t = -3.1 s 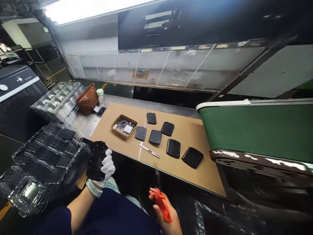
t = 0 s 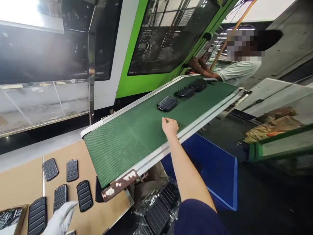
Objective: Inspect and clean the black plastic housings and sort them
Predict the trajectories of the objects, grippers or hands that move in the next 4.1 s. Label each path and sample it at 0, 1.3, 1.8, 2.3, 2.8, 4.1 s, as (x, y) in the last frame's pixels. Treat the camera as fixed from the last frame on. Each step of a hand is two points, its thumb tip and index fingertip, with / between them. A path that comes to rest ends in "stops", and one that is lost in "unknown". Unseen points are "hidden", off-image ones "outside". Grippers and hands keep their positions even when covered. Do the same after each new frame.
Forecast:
black ribbed plastic housing: (167, 104) (143, 102) (37, 178) outside outside outside
right hand: (163, 118)/(163, 119) (143, 102)/(143, 101) (56, 172)/(53, 170) outside outside outside

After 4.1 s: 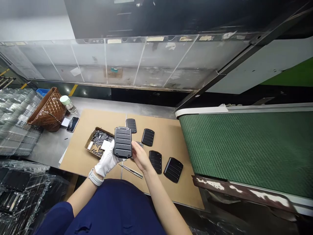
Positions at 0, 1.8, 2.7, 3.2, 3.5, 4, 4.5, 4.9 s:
black ribbed plastic housing: (123, 142) (117, 132) (117, 120) (117, 120) (117, 121) (113, 125) (103, 133) (102, 133)
black ribbed plastic housing: (131, 125) (132, 126) (129, 119) (129, 119) (129, 120) (136, 129) (126, 146) (126, 140)
left hand: (114, 140)/(122, 139) (112, 133)/(115, 130) (113, 120)/(115, 118) (112, 120)/(115, 118) (112, 120)/(115, 119) (109, 124)/(111, 122) (99, 133)/(101, 132) (97, 133)/(100, 132)
right hand: (131, 141)/(126, 141) (134, 125)/(136, 124) (132, 118)/(132, 116) (131, 119)/(131, 117) (131, 120)/(131, 119) (137, 129)/(138, 129) (126, 145)/(128, 147) (126, 139)/(128, 139)

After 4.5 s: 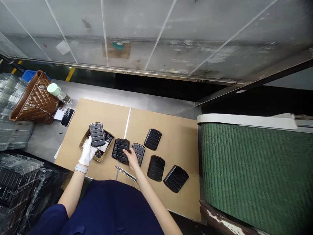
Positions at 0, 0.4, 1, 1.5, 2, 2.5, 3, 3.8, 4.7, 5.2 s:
black ribbed plastic housing: (97, 134) (95, 135) (100, 138) (102, 139) (105, 141) (100, 146) (110, 146) (115, 148) (111, 149) (122, 151)
black ribbed plastic housing: (123, 150) (124, 142) (132, 114) stops
black ribbed plastic housing: (116, 149) (118, 148) (126, 116) stops
black ribbed plastic housing: (153, 139) (153, 139) (153, 139) (153, 139) (146, 127) (139, 119) stops
black ribbed plastic housing: (138, 153) (138, 153) (138, 153) (138, 153) (138, 153) (138, 153) (143, 143) (146, 122) stops
black ribbed plastic housing: (156, 168) (156, 168) (156, 168) (156, 168) (156, 168) (156, 168) (156, 168) (158, 170) (156, 123) (153, 124)
black ribbed plastic housing: (176, 179) (176, 179) (176, 179) (176, 179) (176, 179) (176, 179) (176, 179) (176, 179) (176, 179) (174, 172)
left hand: (91, 136)/(95, 132) (89, 136)/(94, 133) (94, 138)/(98, 136) (96, 139)/(100, 136) (98, 142)/(102, 138) (94, 147)/(99, 143) (103, 147)/(105, 141) (109, 147)/(113, 142) (106, 150)/(106, 143) (116, 151)/(120, 146)
right hand: (124, 149)/(126, 150) (124, 141)/(127, 141) (135, 113)/(134, 114) (147, 120)/(151, 118) (141, 126)/(152, 122) (141, 126)/(148, 123) (138, 142)/(150, 137) (155, 163)/(166, 161) (152, 129)/(160, 126) (166, 167)/(179, 167)

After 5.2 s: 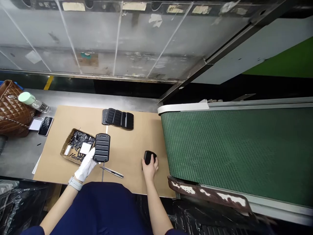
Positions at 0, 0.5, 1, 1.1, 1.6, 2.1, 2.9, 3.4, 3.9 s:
black ribbed plastic housing: (102, 148) (89, 154) (102, 154) (102, 157) (91, 165) (86, 169) (71, 169) (51, 170) (43, 172)
black ribbed plastic housing: (149, 159) (135, 121) stops
slim silver utility knife: (112, 172) (112, 172) (112, 172) (112, 172) (112, 172) (112, 172) (112, 172) (106, 162) (77, 170)
left hand: (95, 148)/(100, 143) (82, 156)/(87, 152) (92, 156)/(100, 153) (93, 157)/(102, 154) (80, 164)/(91, 158) (75, 167)/(85, 159) (70, 165)/(77, 162) (43, 162)/(57, 154) (33, 163)/(49, 154)
right hand: (143, 156)/(153, 154) (133, 119)/(136, 117) (113, 155)/(108, 153) (110, 161)/(105, 157) (99, 163)/(94, 159) (94, 165)/(90, 162) (80, 174)/(79, 168) (103, 167)/(103, 163) (55, 191)/(72, 154)

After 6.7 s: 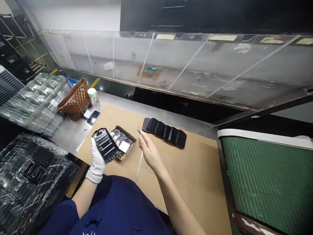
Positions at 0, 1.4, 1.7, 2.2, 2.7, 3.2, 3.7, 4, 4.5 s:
black ribbed plastic housing: (106, 145) (125, 152) (126, 153) (127, 153) (125, 152) (123, 150) (118, 149) (120, 149) (140, 167)
slim silver utility knife: hidden (132, 144) (128, 139) (128, 139) (127, 138) (148, 137) (142, 168) hidden hidden
left hand: (94, 137)/(108, 133) (110, 139)/(128, 133) (114, 143)/(133, 137) (114, 145)/(127, 138) unknown

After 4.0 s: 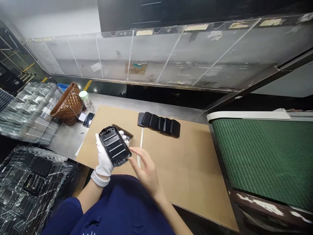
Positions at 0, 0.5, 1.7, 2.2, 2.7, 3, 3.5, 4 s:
black ribbed plastic housing: (115, 146) (135, 160) (102, 151) (104, 151) (106, 152) (105, 152) (100, 142) hidden
white sponge block: (121, 143) (121, 143) (113, 145) (107, 150) (110, 142) (110, 140) (104, 151) (106, 142)
left hand: (99, 134)/(117, 132) (133, 152)/(129, 151) (103, 153)/(104, 155) unknown
right hand: (130, 157)/(129, 148) (138, 162)/(129, 154) (114, 147)/(113, 142) (106, 153)/(104, 146) (108, 147)/(105, 143) (110, 144)/(107, 143) (103, 152)/(103, 145) (104, 146)/(103, 140)

